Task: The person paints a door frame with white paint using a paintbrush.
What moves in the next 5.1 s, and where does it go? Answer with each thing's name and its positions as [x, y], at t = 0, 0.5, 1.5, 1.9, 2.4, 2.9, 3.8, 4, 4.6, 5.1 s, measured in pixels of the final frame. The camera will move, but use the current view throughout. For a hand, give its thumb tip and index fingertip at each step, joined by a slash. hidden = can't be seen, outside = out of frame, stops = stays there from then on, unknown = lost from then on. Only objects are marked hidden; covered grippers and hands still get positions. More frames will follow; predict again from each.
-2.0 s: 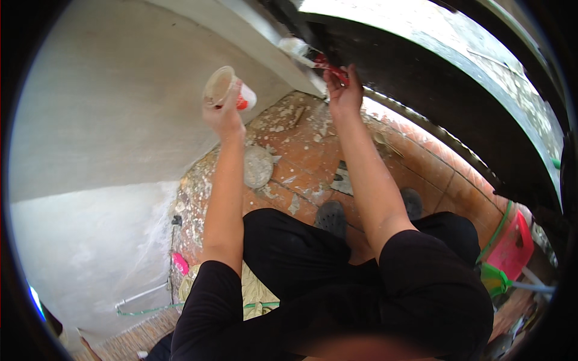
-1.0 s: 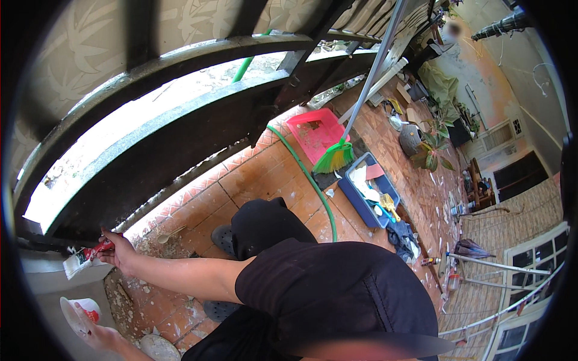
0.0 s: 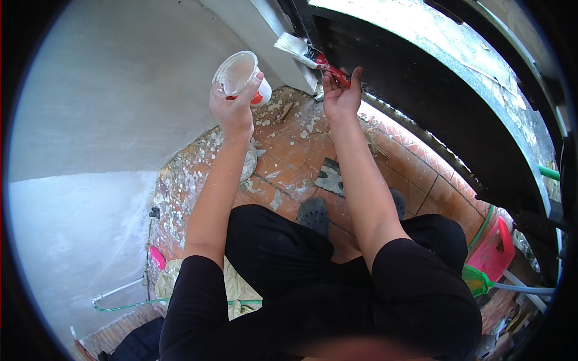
white plastic paint cup with red label: [243, 80] [243, 82] [244, 82] [249, 80] [239, 83] [228, 84] [225, 84] [226, 84] [223, 84] [211, 85]
red-handled paintbrush: [314, 59] [315, 54] [325, 58] [325, 84] [318, 101] [288, 104] [290, 62] [287, 69] [278, 69] [233, 39]
left hand: [259, 75]/[240, 65] [257, 77]/[238, 67] [259, 77]/[240, 67] [263, 75]/[245, 64] [253, 77]/[235, 67] [242, 78]/[226, 71] [242, 77]/[216, 75] [245, 78]/[219, 74] [242, 79]/[217, 75] [229, 78]/[204, 79]
right hand: [363, 69]/[342, 71] [357, 63]/[341, 66] [362, 46]/[346, 57] [371, 92]/[353, 95] [346, 112]/[333, 109] [320, 103]/[310, 107] [293, 49]/[303, 53] [294, 49]/[301, 52] [281, 52]/[290, 46] [218, 23]/[229, 23]

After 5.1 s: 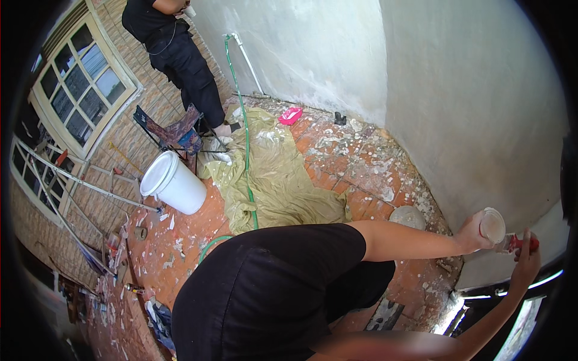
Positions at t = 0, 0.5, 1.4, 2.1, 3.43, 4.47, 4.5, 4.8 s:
white plastic paint cup with red label: [489, 227] [484, 225] [483, 276] [482, 285] [482, 280] [487, 253] [488, 253] [489, 247]
red-handled paintbrush: [516, 243] [502, 256] [511, 291] [502, 291] [508, 294] [513, 283] [515, 280] [511, 278]
left hand: [493, 245]/[493, 217] [489, 242]/[488, 215] [474, 294]/[491, 270] [470, 304]/[490, 277] [472, 299]/[490, 274] [489, 268]/[496, 250] [489, 267]/[497, 250] [490, 260]/[497, 245]
right hand: [529, 233]/[526, 235] [514, 259]/[514, 255] unknown

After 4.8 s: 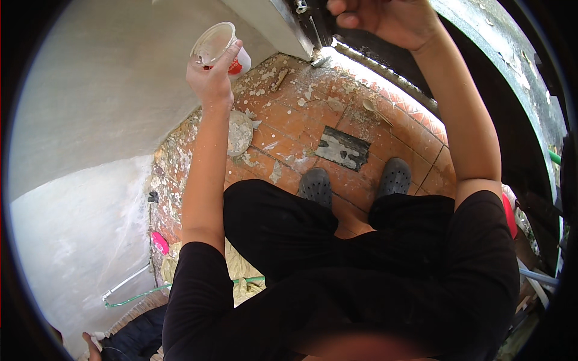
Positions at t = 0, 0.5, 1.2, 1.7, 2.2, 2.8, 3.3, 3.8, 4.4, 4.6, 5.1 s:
white plastic paint cup with red label: [221, 51] [223, 71] [215, 60] [224, 59] [223, 63] [221, 67] [223, 66] stops
red-handled paintbrush: [236, 14] [220, 41] [311, 53] [308, 51] [303, 35] [303, 31] [302, 32] [304, 37] [300, 31] [307, 41] [299, 30]
left hand: [238, 44]/[222, 36] [221, 59]/[207, 51] [229, 52]/[212, 45] [239, 52]/[223, 43] unknown
right hand: outside [291, 53]/[249, 59] [329, 64]/[320, 66] [320, 64]/[315, 65] [314, 48]/[311, 49] [314, 43]/[310, 46] [312, 42]/[304, 47] [315, 47]/[309, 56] [313, 42]/[308, 52] [321, 50]/[318, 65] [312, 41]/[306, 52]

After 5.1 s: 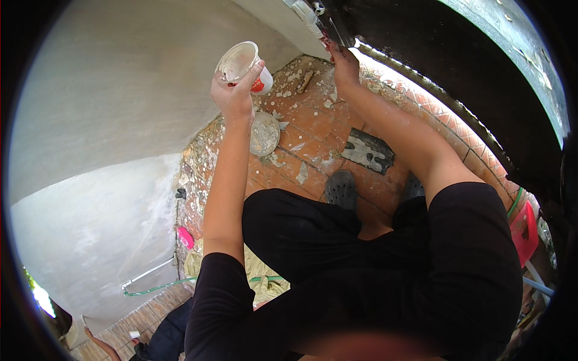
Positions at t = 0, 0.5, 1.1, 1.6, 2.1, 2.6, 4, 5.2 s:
white plastic paint cup with red label: [245, 68] [247, 67] [244, 70] [246, 70] hidden hidden [257, 59] [252, 68]
red-handled paintbrush: [318, 32] [334, 48] [335, 45] [326, 36] [327, 42] [332, 46] [347, 36] [331, 44]
right hand: [332, 42]/[327, 53] [346, 60]/[344, 70] [349, 56]/[352, 63] [338, 49]/[338, 58] [342, 56]/[342, 65] [345, 55]/[346, 65] [352, 48]/[352, 48] [345, 54]/[347, 67]

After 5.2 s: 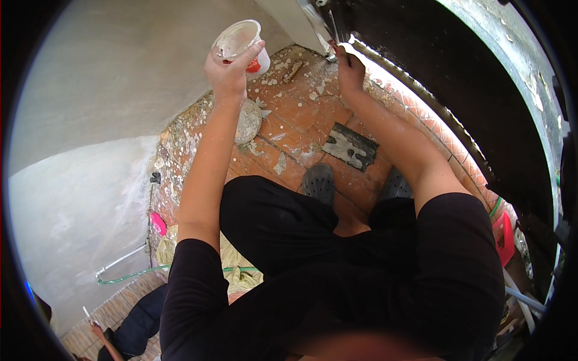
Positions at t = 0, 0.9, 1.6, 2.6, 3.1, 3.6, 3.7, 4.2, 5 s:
white plastic paint cup with red label: [243, 50] [245, 48] [246, 48] [199, 51] [229, 81] [245, 77] [242, 77] [238, 77] [226, 73]
red-handled paintbrush: [326, 36] [332, 48] [327, 50] [290, 37] [219, 32] [210, 44] [202, 52] [198, 60] [185, 62]
left hand: [261, 45]/[244, 33] [260, 45]/[245, 33] [262, 46]/[248, 34] [216, 46]/[199, 36] [246, 91]/[230, 57] [262, 88]/[245, 54] [259, 88]/[242, 54] [256, 86]/[237, 54] [245, 81]/[222, 55]
right hand: [339, 48]/[338, 61] [343, 59]/[344, 71] [336, 56]/[335, 67] [312, 47]/[311, 59] [261, 44]/[255, 41] [258, 53]/[248, 46] [256, 56]/[246, 50] [257, 60]/[243, 56] [327, 27]/[330, 26]

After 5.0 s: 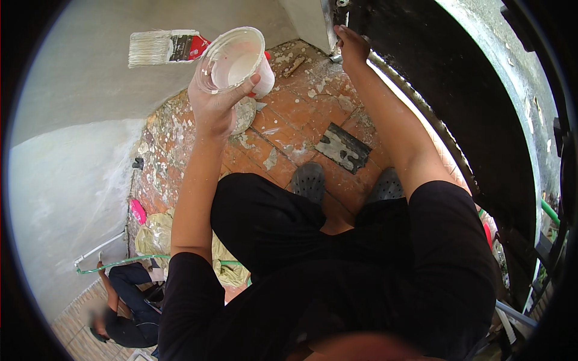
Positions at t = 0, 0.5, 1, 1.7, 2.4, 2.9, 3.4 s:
red-handled paintbrush: [191, 46] [191, 51] [196, 44] [182, 54] stops
left hand: [257, 76]/[233, 44] [253, 81]/[230, 49] [258, 79]/[235, 45] [247, 83]/[222, 51] [241, 82]/[220, 51] [244, 82]/[220, 53] [248, 82]/[223, 50]
right hand: [336, 28]/[339, 27] [331, 22]/[331, 29] [348, 49]/[348, 53] [332, 19]/[331, 24] [327, 16]/[331, 29] [330, 21]/[329, 26] [336, 40]/[334, 48]

